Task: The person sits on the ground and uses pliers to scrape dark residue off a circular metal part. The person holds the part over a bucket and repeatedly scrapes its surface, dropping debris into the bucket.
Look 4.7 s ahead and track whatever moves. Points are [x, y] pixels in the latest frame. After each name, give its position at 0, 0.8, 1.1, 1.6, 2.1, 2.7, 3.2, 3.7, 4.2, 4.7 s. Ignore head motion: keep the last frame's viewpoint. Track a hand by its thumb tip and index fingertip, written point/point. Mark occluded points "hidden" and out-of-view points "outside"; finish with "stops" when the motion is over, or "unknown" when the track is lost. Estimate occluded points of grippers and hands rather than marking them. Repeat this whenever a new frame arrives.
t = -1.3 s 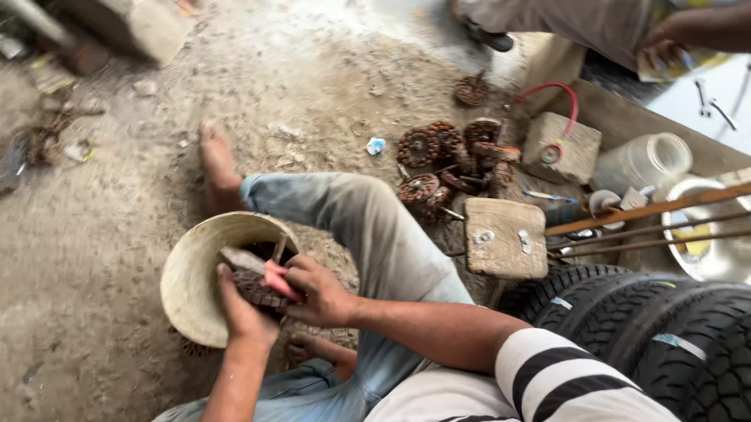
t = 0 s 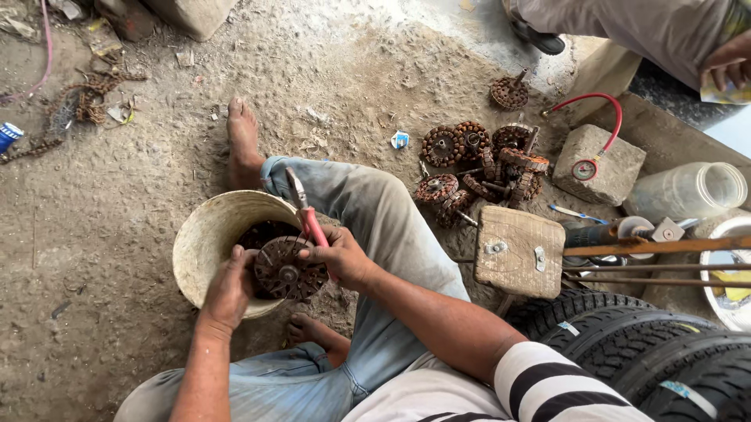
round slotted metal stator disc: [289, 270] [301, 266] [302, 265] [302, 258] [298, 262] [299, 267] [301, 258] [302, 255] [312, 243] [314, 250]
red-handled pliers: [306, 215] [319, 213] [320, 213] [326, 211] [322, 215] [321, 219] [328, 212] [328, 211] [330, 199] [328, 200]
left hand: [246, 248]/[269, 252] [256, 266]/[269, 251] [268, 264]/[274, 255] [262, 254]/[267, 253] [233, 244]/[234, 244] [272, 258]/[277, 248] [272, 250]/[264, 253] [265, 251]/[262, 257] [273, 247]/[274, 235] [246, 236]/[247, 240]
right hand: [304, 254]/[301, 239] [319, 241]/[310, 228] [320, 241]/[308, 228] [320, 236]/[314, 223] [318, 244]/[312, 227] [320, 248]/[314, 230] [324, 243]/[319, 228] [325, 242]/[323, 228] [331, 225]/[322, 213] [333, 229]/[327, 220]

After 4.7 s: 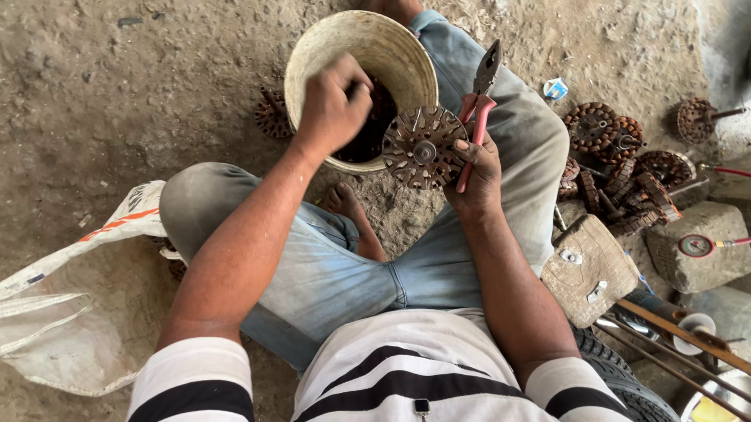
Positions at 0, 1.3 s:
left hand: [364, 85]/[364, 90] [419, 128]/[418, 130]

